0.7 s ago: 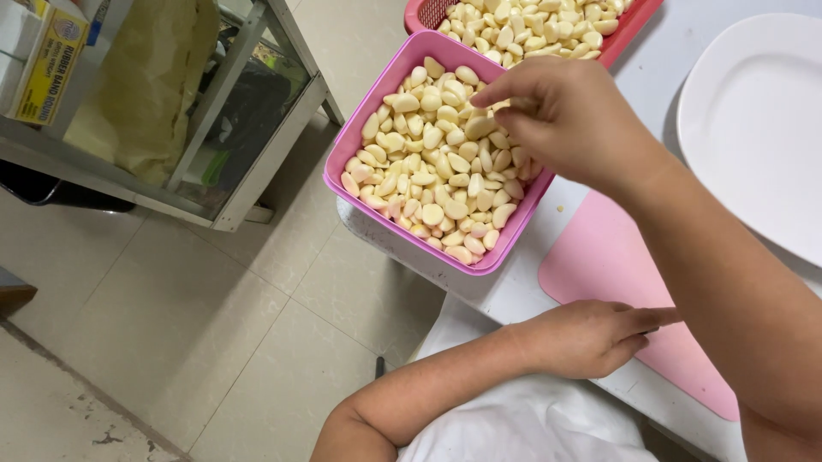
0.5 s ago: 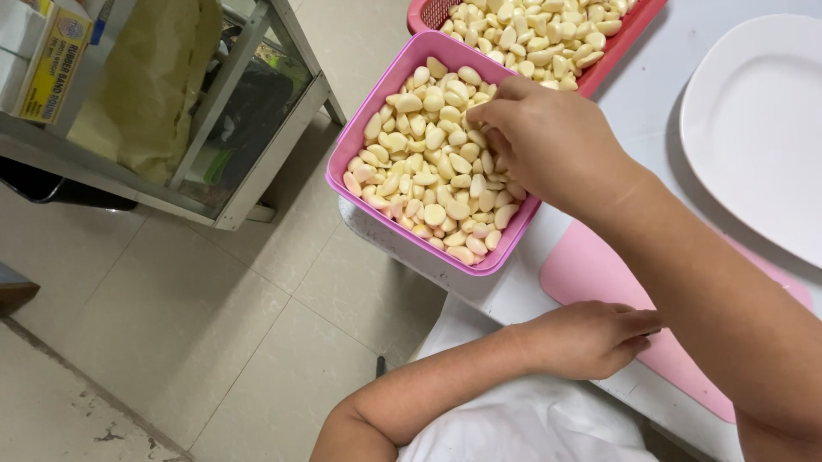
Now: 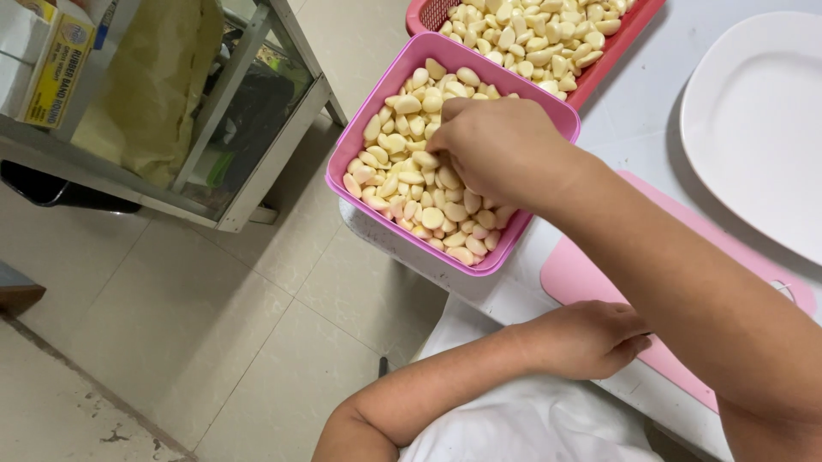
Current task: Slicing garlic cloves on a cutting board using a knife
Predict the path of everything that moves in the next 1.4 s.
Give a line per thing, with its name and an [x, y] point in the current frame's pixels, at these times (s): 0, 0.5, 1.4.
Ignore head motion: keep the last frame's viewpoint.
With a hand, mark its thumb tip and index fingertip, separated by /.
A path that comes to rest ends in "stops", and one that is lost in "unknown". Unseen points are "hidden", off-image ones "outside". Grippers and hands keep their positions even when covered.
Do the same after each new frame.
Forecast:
left hand: [642, 341]/[660, 338] [643, 341]/[673, 330] [642, 339]/[687, 312]
right hand: [457, 145]/[428, 155] [441, 162]/[453, 178] [456, 158]/[456, 161]

